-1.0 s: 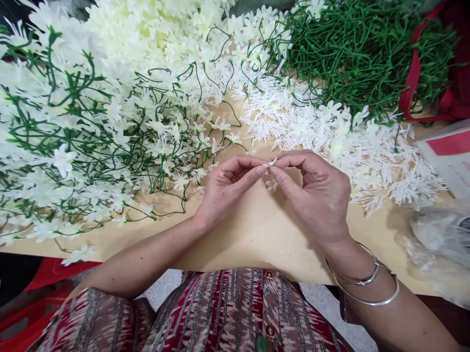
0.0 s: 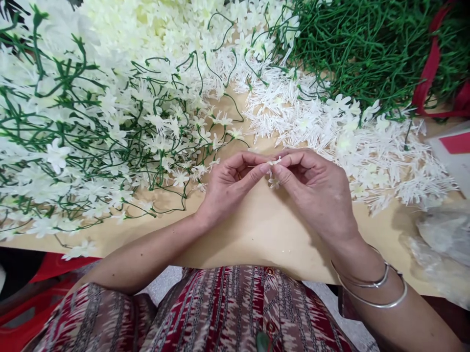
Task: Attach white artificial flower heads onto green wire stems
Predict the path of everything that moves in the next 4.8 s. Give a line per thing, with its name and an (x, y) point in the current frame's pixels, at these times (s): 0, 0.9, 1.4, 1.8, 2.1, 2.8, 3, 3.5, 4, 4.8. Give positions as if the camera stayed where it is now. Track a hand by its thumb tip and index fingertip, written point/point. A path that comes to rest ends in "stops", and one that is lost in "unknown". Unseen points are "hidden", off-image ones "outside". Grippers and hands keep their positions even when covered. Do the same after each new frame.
white flower head: (272, 164) (271, 164) (271, 169) (285, 164) (285, 172) (278, 171) (276, 173) (305, 160) (303, 177) (313, 185)
green forked wire stem: hidden hidden hidden hidden hidden (338, 19) outside (263, 142) (263, 184) (268, 192)
left hand: (275, 166)/(270, 168) (279, 175)/(267, 169) (270, 176)/(267, 175) (265, 176)/(271, 158) (279, 137)/(290, 126) (310, 20)/(309, 41) outside/(335, 1) (302, 133)/(279, 140) (286, 179)/(282, 176) (284, 188)/(279, 186)
right hand: (274, 169)/(275, 172) (274, 167)/(272, 170) (276, 171)/(266, 175) (290, 166)/(284, 170) (290, 172)/(286, 179) (284, 168)/(280, 180) (287, 169)/(279, 182) (303, 160)/(301, 158) (295, 171)/(293, 173) (305, 181)/(303, 181)

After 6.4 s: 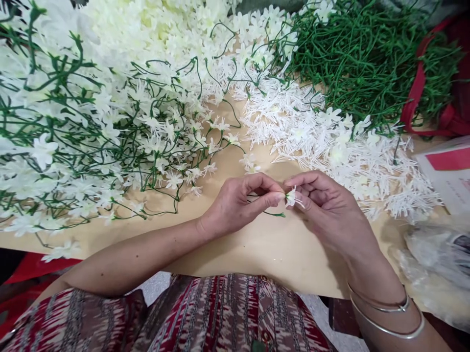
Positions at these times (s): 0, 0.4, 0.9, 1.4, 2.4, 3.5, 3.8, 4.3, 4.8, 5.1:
white flower head: (292, 198) (291, 195) (287, 202) (290, 206) (285, 205) stops
green forked wire stem: (266, 207) (267, 205) (267, 208) (266, 217) stops
white flower head: (249, 162) (249, 162) (249, 162) hidden hidden (258, 159) (263, 160) (268, 163) (273, 156) (301, 140)
left hand: (285, 198)/(278, 201) (284, 195)/(281, 197) (282, 199)/(280, 202) (263, 180)/(263, 173) (250, 163)/(250, 155) (254, 156)/(249, 161) (260, 162)/(257, 162) (266, 170)/(265, 166) (262, 168)/(263, 160) (282, 231)/(278, 216)
right hand: (286, 194)/(286, 189) (285, 197)/(287, 188) (279, 199)/(287, 199) (296, 194)/(296, 191) (277, 158)/(280, 164) (280, 157)/(283, 162) (263, 167)/(272, 164) (266, 166)/(264, 161) (273, 155)/(279, 159) (294, 139)/(306, 145)

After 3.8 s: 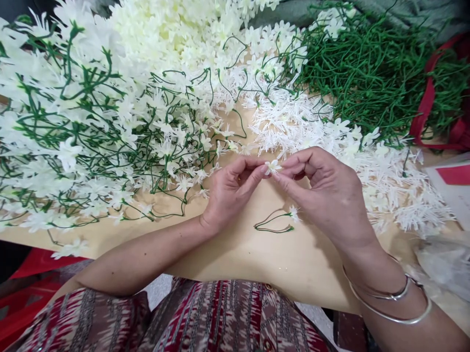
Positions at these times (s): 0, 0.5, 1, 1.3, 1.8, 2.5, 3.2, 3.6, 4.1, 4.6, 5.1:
white flower head: (294, 213) (294, 213) (294, 213) (294, 213) (294, 222) (283, 190) (278, 193) (275, 193) (281, 196) (276, 197) (283, 200)
green forked wire stem: (272, 224) (272, 224) (272, 224) (272, 224) (282, 211) (269, 182) (268, 188) (267, 190) (267, 190) (267, 190) (270, 194)
white flower head: (273, 167) (278, 170) (284, 164) (312, 150) (316, 144) (286, 176) (279, 179) (275, 179) (279, 174) (277, 179) (282, 180)
left hand: (270, 169)/(266, 169) (277, 177)/(275, 173) (273, 175)/(273, 167) (291, 239)/(287, 224) (290, 205)/(295, 206) (269, 175)/(268, 179) (271, 182)/(266, 188) (269, 181)/(264, 188) (269, 178)/(268, 182) (271, 181)/(266, 188) (274, 180)/(271, 186)
right hand: (273, 174)/(282, 171) (276, 173)/(274, 168) (284, 163)/(290, 167) (305, 148)/(317, 155) (306, 145)/(313, 150) (280, 174)/(286, 176) (270, 181)/(279, 180) (266, 183)/(276, 182) (277, 171)/(277, 166) (269, 183)/(278, 180) (274, 184)/(280, 176)

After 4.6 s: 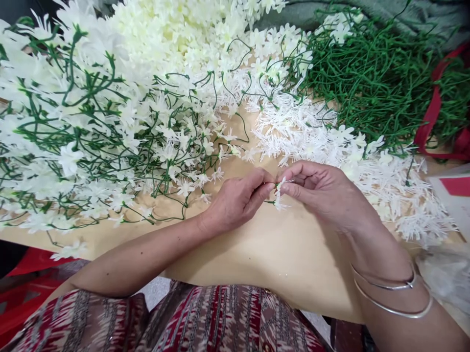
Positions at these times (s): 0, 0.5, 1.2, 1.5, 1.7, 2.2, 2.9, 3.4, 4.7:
white flower head: hidden hidden hidden hidden hidden hidden (268, 169) (267, 167) (280, 171)
left hand: (274, 187)/(269, 194) (277, 188)/(274, 192) (268, 185)/(282, 172) (254, 165)/(254, 145) (251, 162)/(248, 140) (258, 173)/(265, 151) (262, 171)/(263, 171) (264, 170)/(262, 165) (277, 180)/(276, 177)
right hand: (272, 190)/(281, 186) (277, 191)/(283, 182) (281, 174)/(284, 174) (278, 171)/(280, 177) (301, 157)/(295, 165) (361, 141)/(351, 142) (314, 155)/(307, 154) (300, 167)/(296, 172) (276, 178)/(290, 164)

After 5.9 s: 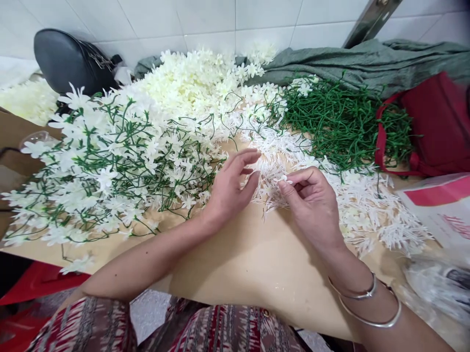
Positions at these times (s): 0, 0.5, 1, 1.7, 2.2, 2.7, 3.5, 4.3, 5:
white flower head: (283, 181) (285, 179) (284, 179) (281, 185) (268, 200) (265, 201) (264, 201) (264, 198) (263, 204)
green forked wire stem: hidden hidden (257, 136) (252, 225) (250, 228) stops
left hand: (256, 172)/(263, 161) (247, 147)/(254, 148) (256, 136)/(257, 140) (260, 199)/(260, 206) (260, 202)/(262, 207) (263, 203)/(262, 209) (262, 203)/(263, 209) (261, 202)/(261, 209) (262, 205)/(263, 214)
right hand: (279, 182)/(289, 186) (279, 180)/(288, 184) (279, 179)/(288, 182) (278, 184)/(282, 184) (264, 201)/(272, 200) (259, 205)/(270, 203) (257, 204)/(268, 203) (266, 190)/(265, 190) (259, 201)/(267, 206)

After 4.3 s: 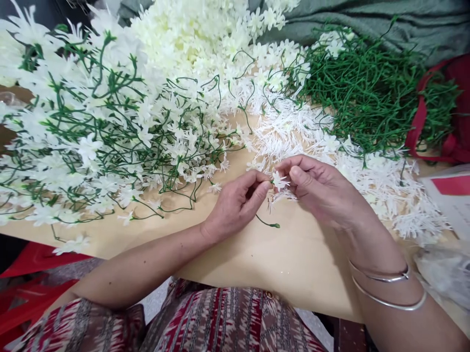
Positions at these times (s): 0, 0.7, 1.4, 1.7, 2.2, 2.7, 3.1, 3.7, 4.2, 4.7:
white flower head: (278, 181) (276, 187) (281, 222) (281, 229) stops
green forked wire stem: (261, 214) (260, 217) (250, 250) (252, 252) (252, 236) stops
white flower head: hidden (253, 167) (253, 167) (253, 167) (251, 166) (255, 171) (261, 163) (272, 172) (275, 170) (275, 174)
white plastic stamen piece: hidden hidden hidden hidden (297, 154) (288, 161) (278, 167) (275, 172) hidden hidden
left hand: (272, 185)/(270, 193) (272, 189)/(271, 198) (270, 220)/(267, 226) (272, 227)/(268, 232) (254, 176)/(257, 166) (253, 172)/(254, 176) (262, 164)/(256, 167) (272, 177)/(269, 173) (266, 177)/(270, 170) (265, 177)/(269, 175)
right hand: (281, 172)/(277, 172) (270, 184)/(278, 190) (288, 167)/(290, 168) (264, 183)/(259, 174) (302, 157)/(293, 158) (293, 164)/(291, 171) (283, 171)/(279, 173) (274, 178)/(277, 178) (273, 176)/(286, 165) (274, 176)/(276, 175)

